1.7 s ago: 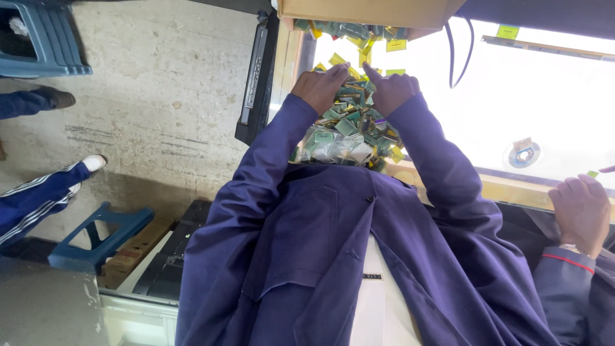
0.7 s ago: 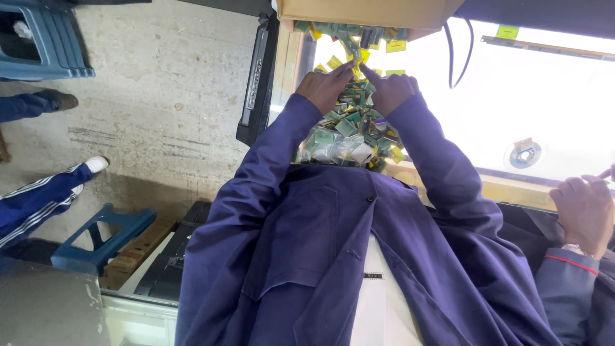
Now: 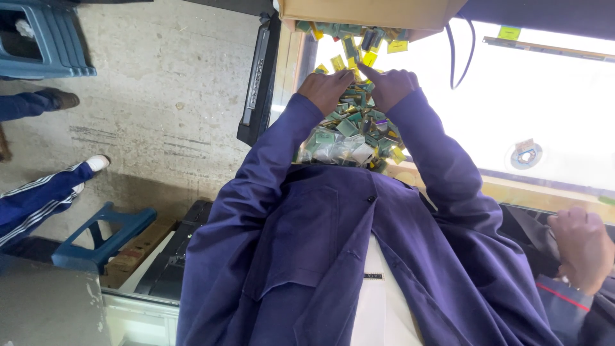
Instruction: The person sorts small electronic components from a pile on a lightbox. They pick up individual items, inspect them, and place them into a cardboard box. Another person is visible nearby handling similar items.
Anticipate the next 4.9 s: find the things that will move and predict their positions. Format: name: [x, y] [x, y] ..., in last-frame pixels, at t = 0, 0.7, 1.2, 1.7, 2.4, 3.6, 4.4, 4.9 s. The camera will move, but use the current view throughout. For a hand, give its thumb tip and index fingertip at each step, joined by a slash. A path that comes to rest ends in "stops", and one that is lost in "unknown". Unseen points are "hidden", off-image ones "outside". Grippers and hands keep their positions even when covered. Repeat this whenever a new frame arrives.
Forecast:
right hand: [376, 90]/[360, 64] [379, 87]/[365, 58] [385, 89]/[365, 66] [374, 79]/[360, 55] [372, 84]/[354, 66] [385, 84]/[374, 56] [387, 87]/[374, 57] [384, 94]/[367, 68]

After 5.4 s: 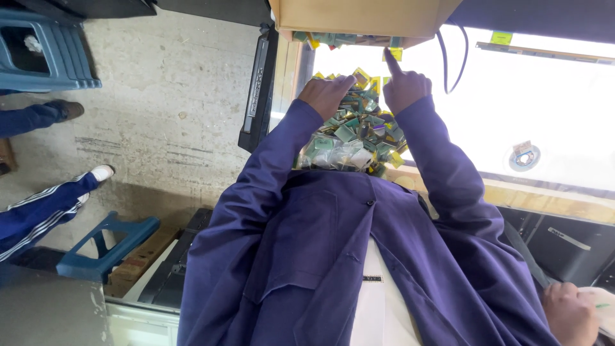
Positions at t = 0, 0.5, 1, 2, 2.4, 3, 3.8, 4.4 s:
yellow film chip with dark stripe: [392, 55] [385, 63] [378, 65] hidden hidden hidden hidden hidden
pile of green and yellow components: [350, 131] [350, 131] [350, 131] [345, 130] [343, 129] [336, 133] stops
left hand: [334, 91]/[350, 83] [332, 93]/[350, 81] [334, 91]/[351, 82] [320, 106]/[338, 84] [322, 105]/[341, 76] [299, 78]/[308, 47] [300, 102]/[308, 82] [287, 100]/[296, 85]
right hand: [394, 80]/[389, 50] [394, 86]/[386, 57] [390, 93]/[383, 67] [376, 110]/[354, 81] [369, 106]/[344, 75] [346, 79]/[325, 63] [347, 76]/[330, 62] [349, 83]/[332, 68]

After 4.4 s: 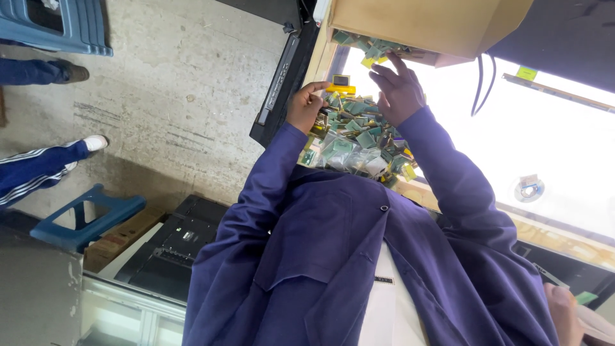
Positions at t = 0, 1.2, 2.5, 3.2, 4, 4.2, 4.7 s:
left hand: [317, 98]/[329, 85] [339, 100]/[354, 90] [340, 100]/[351, 98] [344, 95]/[355, 93] [349, 96]/[365, 84] [351, 94]/[368, 85] [345, 91]/[365, 74]
right hand: [383, 91]/[371, 74] [391, 102]/[372, 90] [392, 88]/[373, 75] [400, 101]/[383, 90] [405, 109]/[387, 97] stops

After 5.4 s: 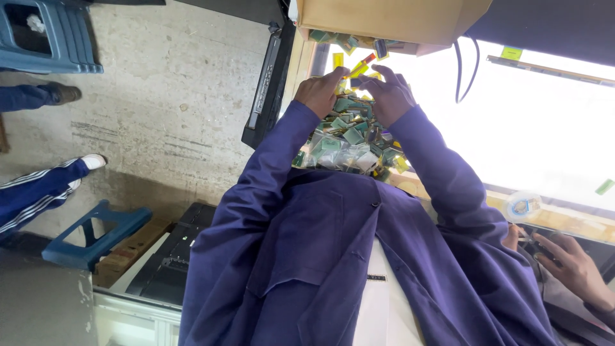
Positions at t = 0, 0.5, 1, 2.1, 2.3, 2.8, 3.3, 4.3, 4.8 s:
green chip with yellow edge: hidden hidden hidden [346, 47] [344, 58] [347, 64] [347, 64] hidden hidden
left hand: [329, 92]/[345, 74] [329, 92]/[346, 82] [324, 83]/[341, 71] [332, 99]/[342, 90] [322, 94]/[333, 90] [307, 75]/[320, 52] [315, 90]/[327, 68] [310, 78]/[319, 74] [306, 80]/[326, 52]
right hand: [384, 100]/[359, 87] [401, 95]/[379, 76] [394, 102]/[373, 91] [370, 81]/[355, 66] [368, 87]/[355, 75] [373, 90]/[357, 80] [376, 93]/[360, 83] [363, 83]/[348, 72] [366, 86]/[349, 77]

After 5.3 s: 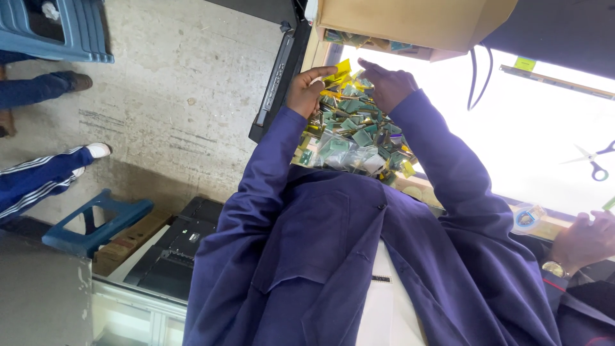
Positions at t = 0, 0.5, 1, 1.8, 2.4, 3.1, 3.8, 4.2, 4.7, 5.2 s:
light green film chip: hidden hidden hidden hidden hidden hidden hidden [398, 49] [384, 70] [384, 73]
left hand: [321, 83]/[335, 69] [316, 81]/[324, 72] [318, 83]/[326, 72] [334, 85]/[343, 71] [345, 84]/[345, 80] [353, 92]/[357, 91] [353, 96]/[355, 92] [344, 101]/[351, 90] [345, 100]/[353, 90] [337, 106]/[342, 102]
right hand: [376, 88]/[361, 78] [376, 83]/[364, 69] [375, 84]/[366, 56] [379, 96]/[366, 71] [374, 106]/[361, 80] [375, 96]/[367, 83] [368, 91]/[368, 87] [393, 79]/[399, 51] [396, 88]/[394, 63] [398, 102]/[395, 73]

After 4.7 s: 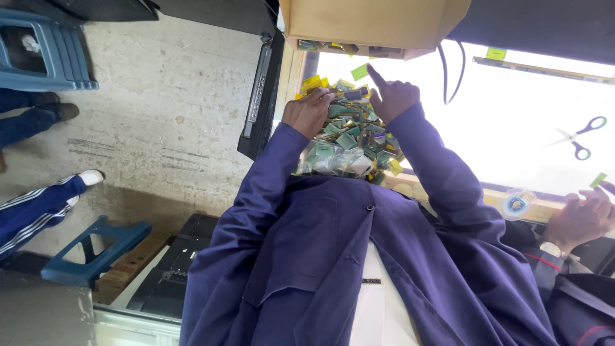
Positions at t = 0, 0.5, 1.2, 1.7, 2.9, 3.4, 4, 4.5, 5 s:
left hand: [326, 105]/[332, 95] [318, 111]/[322, 107] [318, 116]/[322, 112] [317, 117]/[323, 109] [318, 119]/[323, 114] [318, 119]/[324, 113] [317, 121]/[325, 112] [316, 121]/[323, 112] [333, 112]/[334, 109]
right hand: [374, 88]/[369, 64] [378, 102]/[371, 73] [378, 101]/[375, 73] [369, 81]/[354, 49] [373, 97]/[355, 79] [368, 91]/[347, 73] [375, 60]/[382, 46] [371, 70]/[373, 59] [377, 100]/[362, 77]

